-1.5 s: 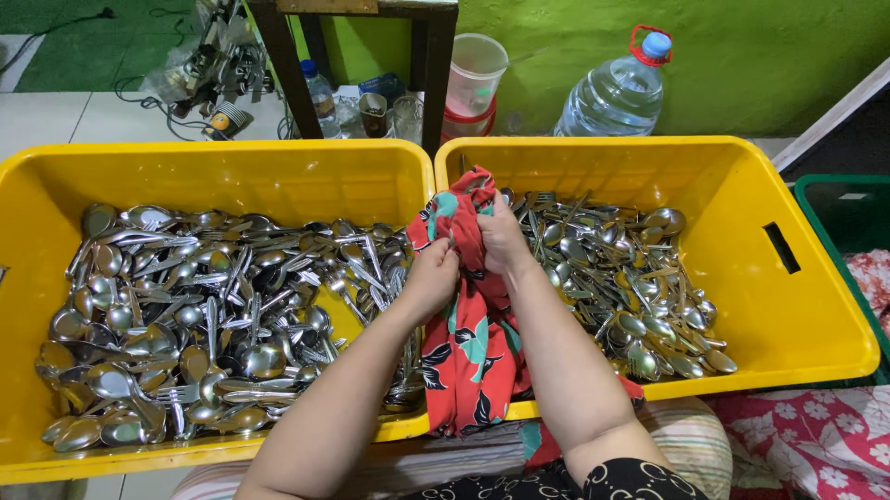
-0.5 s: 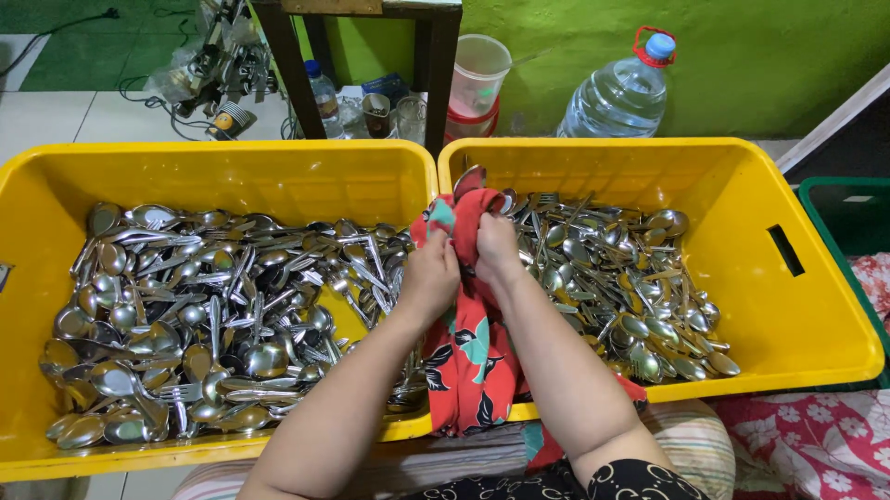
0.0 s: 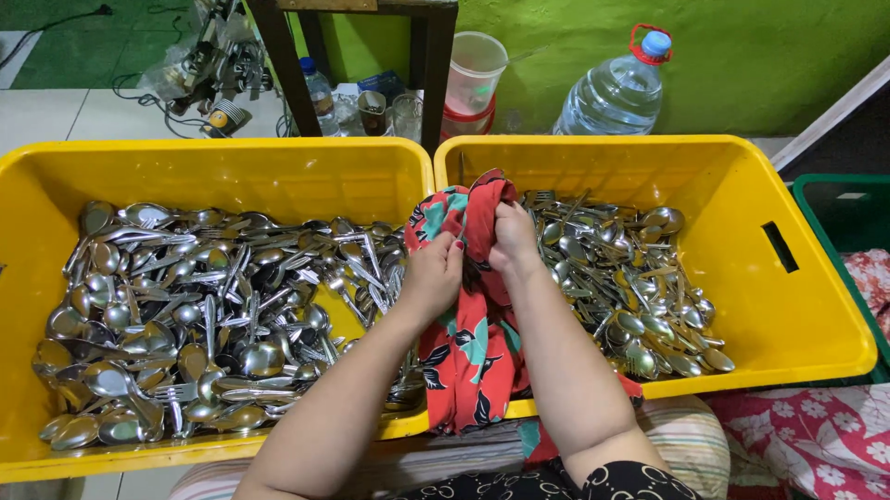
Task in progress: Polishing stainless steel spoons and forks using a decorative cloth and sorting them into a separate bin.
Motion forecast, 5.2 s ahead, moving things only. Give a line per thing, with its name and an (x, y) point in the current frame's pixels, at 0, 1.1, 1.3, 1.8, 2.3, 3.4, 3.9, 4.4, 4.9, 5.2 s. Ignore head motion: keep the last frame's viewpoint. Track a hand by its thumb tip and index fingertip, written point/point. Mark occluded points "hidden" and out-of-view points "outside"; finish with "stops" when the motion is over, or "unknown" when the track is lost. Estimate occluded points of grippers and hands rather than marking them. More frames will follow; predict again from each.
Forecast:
red floral cloth: (470, 326) (471, 327) (470, 328) (485, 317) (481, 327) (468, 338) (466, 338) stops
stainless steel spoon: hidden (490, 183) (490, 179) (564, 184) (531, 188) (420, 227) (413, 230) (406, 232) (402, 237) (394, 238)
left hand: (458, 247)/(462, 257) (445, 246)/(452, 256) (442, 242)/(451, 250) (487, 297)/(505, 229) (483, 281)/(478, 269) (427, 214)/(435, 228) (406, 217)/(416, 221) (401, 210)/(421, 215) (398, 219)/(408, 219) (387, 220)/(395, 218)
right hand: (487, 205)/(486, 193) (461, 215)/(459, 203) (452, 218)/(454, 208) (525, 183)/(519, 174) (498, 193)/(486, 193) (431, 252)/(432, 257) (415, 243)/(415, 244) (424, 265)/(424, 266) (414, 262)/(415, 267) (419, 278)/(416, 280)

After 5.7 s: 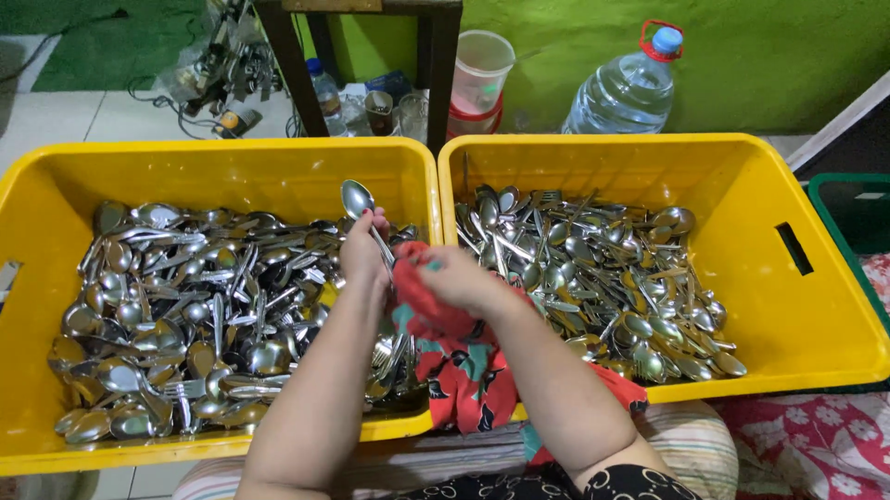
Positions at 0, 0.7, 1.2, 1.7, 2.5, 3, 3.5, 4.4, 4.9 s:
red floral cloth: (462, 347) (456, 347) (464, 343) (468, 345) (463, 324) (464, 317) (458, 302) stops
stainless steel spoon: (377, 236) (366, 240) (405, 230) (384, 235) (372, 226) (500, 177) hidden hidden hidden
left hand: (365, 211)/(371, 212) (346, 209)/(363, 221) (403, 223)/(415, 228) (374, 214)/(389, 215) (359, 197)/(383, 215) (384, 197)/(391, 200) (382, 316)/(367, 302) (390, 333)/(390, 329) (395, 342)/(393, 335)
right hand: (420, 271)/(413, 268) (427, 280)/(423, 280) (425, 255)/(421, 249) (414, 279)/(413, 269) (445, 245)/(433, 248) (469, 219)/(469, 209) (465, 216)/(455, 208) (569, 245)/(568, 238) (480, 221)/(484, 213)

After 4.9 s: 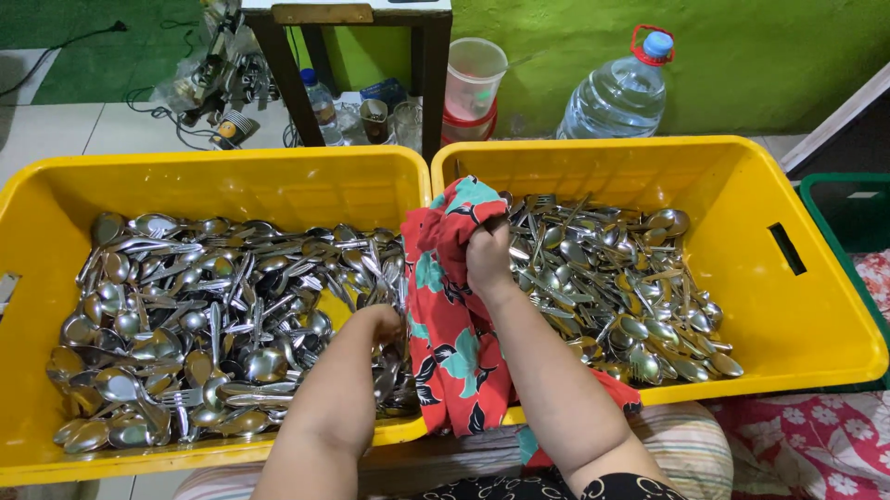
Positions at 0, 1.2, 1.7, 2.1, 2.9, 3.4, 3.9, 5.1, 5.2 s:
red floral cloth: (453, 311) (469, 317) (469, 318) (467, 316) (472, 335) (475, 335) stops
stainless steel spoon: hidden (363, 226) (382, 238) (400, 224) hidden hidden hidden hidden hidden
left hand: (394, 349)/(392, 343) (354, 209)/(370, 222) (379, 226)/(392, 233) (377, 215)/(402, 212) (458, 262)/(471, 271) (461, 262)/(466, 275) (459, 263)/(464, 274) (461, 263)/(471, 278) (462, 263)/(472, 278)
right hand: (473, 231)/(476, 224) (460, 243)/(474, 230) (463, 239)/(475, 223) (455, 237)/(462, 220) (477, 227)/(476, 215) (474, 224)/(484, 205) (462, 230)/(475, 205) (468, 232)/(473, 217) (467, 232)/(471, 217)

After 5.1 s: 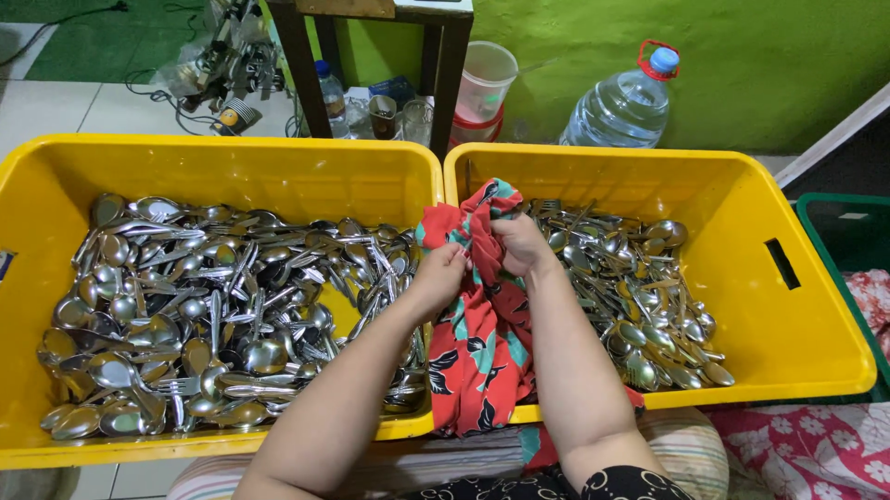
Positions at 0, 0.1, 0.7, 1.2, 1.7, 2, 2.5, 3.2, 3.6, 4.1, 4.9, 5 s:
stainless steel spoon: hidden hidden hidden hidden (471, 249) hidden hidden hidden (468, 250) (465, 201) stops
right hand: (474, 226)/(480, 210) (473, 225)/(478, 210) (509, 203)/(501, 220) (466, 225)/(475, 204) (509, 195)/(500, 201) (470, 226)/(474, 206) (482, 211)/(485, 207) (470, 218)/(476, 204) (504, 205)/(497, 205) (475, 217)/(468, 210) (494, 202)/(488, 197) (485, 209)/(480, 202)

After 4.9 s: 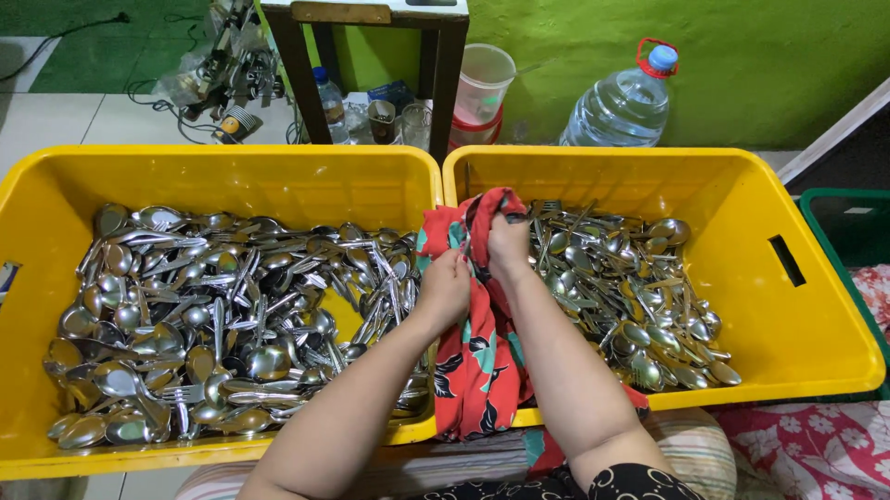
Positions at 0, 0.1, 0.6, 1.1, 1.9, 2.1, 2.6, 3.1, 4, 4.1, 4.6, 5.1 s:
stainless steel spoon: (466, 200) (466, 200) (467, 200) hidden hidden hidden hidden hidden hidden hidden (470, 250) (466, 203)
right hand: (493, 202)/(487, 197) (484, 209)/(479, 202) (475, 222)/(475, 213) (501, 206)/(496, 207) (508, 209)/(509, 201) (493, 216)/(492, 208) (499, 213)/(498, 206) (458, 222)/(465, 211) (463, 226)/(472, 203) (463, 223)/(474, 200) (500, 201)/(496, 202) (478, 213)/(472, 204)

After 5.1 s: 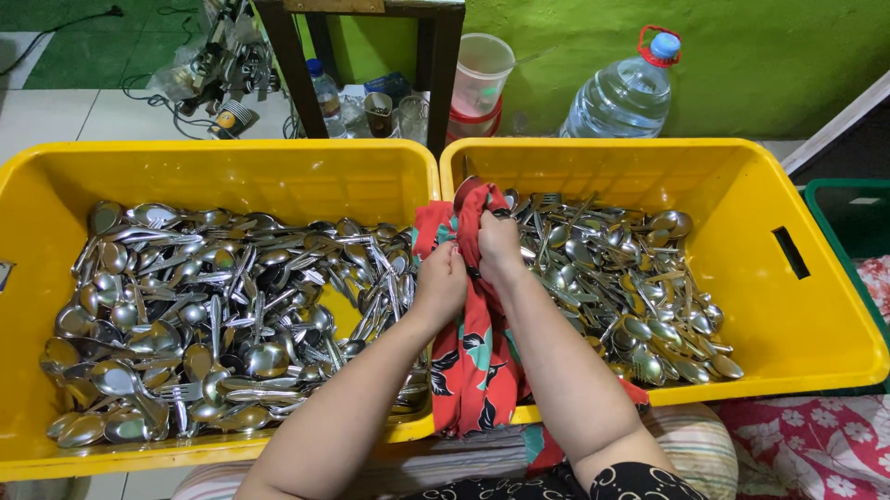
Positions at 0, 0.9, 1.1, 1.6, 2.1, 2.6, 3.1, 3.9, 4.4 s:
stainless steel spoon: (463, 199) (464, 241) (457, 196) (475, 230) (470, 223) hidden hidden hidden hidden
left hand: (459, 250)/(468, 260) (463, 256)/(470, 272) (451, 247)/(460, 260) (470, 251)/(476, 269) (466, 248)/(468, 261) (474, 256)/(476, 270) (477, 264)/(475, 270) (475, 265)/(480, 282) (477, 266)/(483, 276)
right hand: (476, 209)/(470, 199) (499, 203)/(496, 198) (479, 218)/(477, 211) (514, 187)/(498, 183) (511, 186)/(489, 186) (517, 179)/(495, 178) (503, 183)/(484, 198) (484, 198)/(482, 207) (501, 181)/(500, 196)

